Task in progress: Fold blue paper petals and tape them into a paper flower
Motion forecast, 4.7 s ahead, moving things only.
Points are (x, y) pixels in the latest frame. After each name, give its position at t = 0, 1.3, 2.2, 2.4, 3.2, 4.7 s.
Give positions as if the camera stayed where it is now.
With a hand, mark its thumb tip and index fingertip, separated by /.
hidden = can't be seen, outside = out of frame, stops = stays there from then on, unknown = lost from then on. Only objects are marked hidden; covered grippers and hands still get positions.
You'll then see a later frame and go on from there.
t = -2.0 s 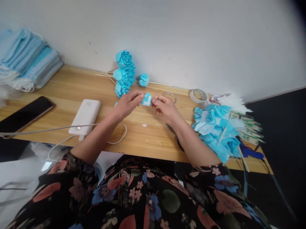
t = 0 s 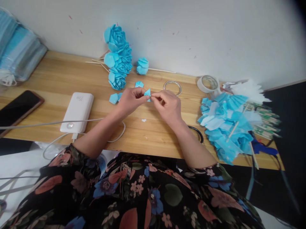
blue pleated paper petal: (148, 94) (148, 95) (144, 87) (144, 86) (153, 90) (151, 92)
small white tape backing strip: hidden hidden (155, 94) (150, 100) (134, 120) (134, 120)
left hand: (148, 98)/(147, 100) (148, 98)/(147, 101) (144, 91)/(142, 95) (144, 89)/(141, 93) (150, 93)/(146, 94) (149, 97)/(147, 100)
right hand: (153, 97)/(150, 101) (153, 98)/(151, 102) (158, 96)/(155, 100) (148, 113)/(149, 119) (156, 97)/(158, 100) (153, 98)/(152, 101)

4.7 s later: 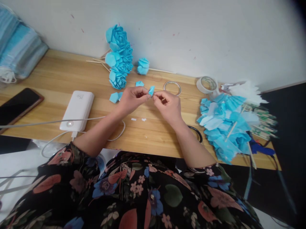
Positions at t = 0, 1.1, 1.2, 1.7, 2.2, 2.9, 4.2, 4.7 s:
blue pleated paper petal: (152, 92) (150, 89) (151, 88) (152, 89) (153, 87) (152, 89) (159, 84) (158, 85)
small white tape backing strip: hidden (150, 95) (152, 93) (151, 95) (154, 94) hidden (147, 91) (143, 106)
left hand: (149, 96)/(147, 99) (148, 94)/(143, 98) (147, 94)/(142, 98) (147, 93)/(143, 97) (150, 95)/(150, 98) (148, 96)/(148, 98) (141, 94)/(140, 96) (133, 116)/(131, 120)
right hand: (154, 98)/(152, 101) (159, 92)/(153, 96) (161, 89)/(156, 93) (155, 95)/(154, 100) (155, 95)/(155, 98) (154, 97)/(151, 100) (161, 90)/(162, 95) (158, 90)/(160, 94)

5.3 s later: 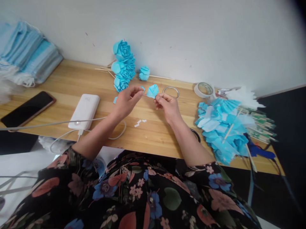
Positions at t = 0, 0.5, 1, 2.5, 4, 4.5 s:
blue pleated paper petal: (153, 91) (152, 93) (162, 86) (160, 92) (155, 99) (155, 98)
blue pleated paper petal: (142, 88) (142, 88) (142, 88) (142, 88) (149, 97) (149, 96)
left hand: (141, 93)/(142, 95) (148, 91)/(146, 95) (139, 81)/(141, 85) (138, 86)/(140, 88) (148, 94)/(150, 93) (148, 94)/(150, 92)
right hand: (154, 98)/(155, 101) (159, 89)/(156, 90) (165, 81)/(167, 84) (163, 88)/(165, 91) (157, 94)/(159, 97) (157, 94)/(158, 96)

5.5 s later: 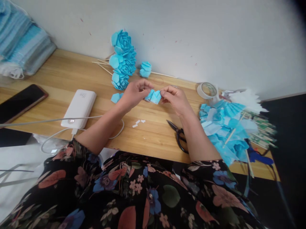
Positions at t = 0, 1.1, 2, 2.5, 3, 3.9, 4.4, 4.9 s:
blue pleated paper petal: (150, 95) (149, 94) (150, 94) (150, 94) (151, 92) (157, 91) stops
left hand: (150, 92)/(152, 89) (146, 90)/(149, 88) (149, 91)/(152, 89) (151, 91)/(152, 87) (154, 93)/(155, 88) (159, 94)/(157, 79) (155, 97)/(155, 79) (151, 94)/(152, 76)
right hand: (157, 91)/(160, 95) (157, 97)/(157, 99) (158, 95)/(157, 96) (159, 93)/(158, 95) (160, 92)/(158, 94) (159, 91)/(161, 83) stops

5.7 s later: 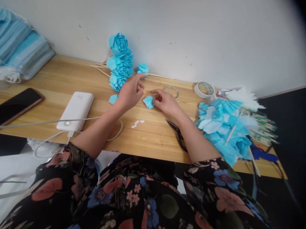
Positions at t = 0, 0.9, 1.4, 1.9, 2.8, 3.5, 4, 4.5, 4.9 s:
blue pleated paper petal: (149, 102) (150, 99) (151, 98) (154, 94) (148, 104) stops
blue pleated paper petal: (146, 101) (148, 98) (149, 97) (149, 94) (142, 102) stops
left hand: (139, 91)/(146, 78) (128, 84)/(132, 81) (137, 106)/(142, 104) (144, 162)/(148, 161) (141, 119)/(144, 118) (142, 117)/(144, 119) (137, 100)/(144, 102) (136, 99)/(142, 103) (142, 101)/(146, 104)
right hand: (154, 102)/(149, 95) (155, 96)/(153, 92) (156, 95)/(152, 85) (157, 90)/(155, 79) (148, 100)/(147, 85) stops

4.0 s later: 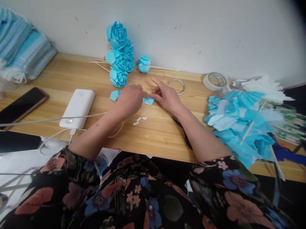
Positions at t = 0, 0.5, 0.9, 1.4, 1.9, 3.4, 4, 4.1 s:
blue pleated paper petal: (150, 101) (150, 101) (150, 102) (151, 99) (150, 100) (153, 99) (157, 96) (157, 95)
blue pleated paper petal: (145, 101) (145, 100) (145, 100) (146, 100) (147, 100) (149, 101) (153, 98) (153, 97)
left hand: (139, 96)/(146, 98) (138, 95)/(144, 99) (145, 97)/(149, 100) (145, 100)/(149, 103) (143, 96)/(151, 98) (121, 88)/(125, 86) (121, 95)/(124, 97) (125, 92)/(126, 93)
right hand: (151, 96)/(149, 79) (151, 95)/(150, 78) (152, 96)/(150, 79) (157, 82)/(154, 76) (160, 91)/(155, 89) (159, 93)/(154, 88) (160, 84)/(157, 74) (160, 84)/(158, 73)

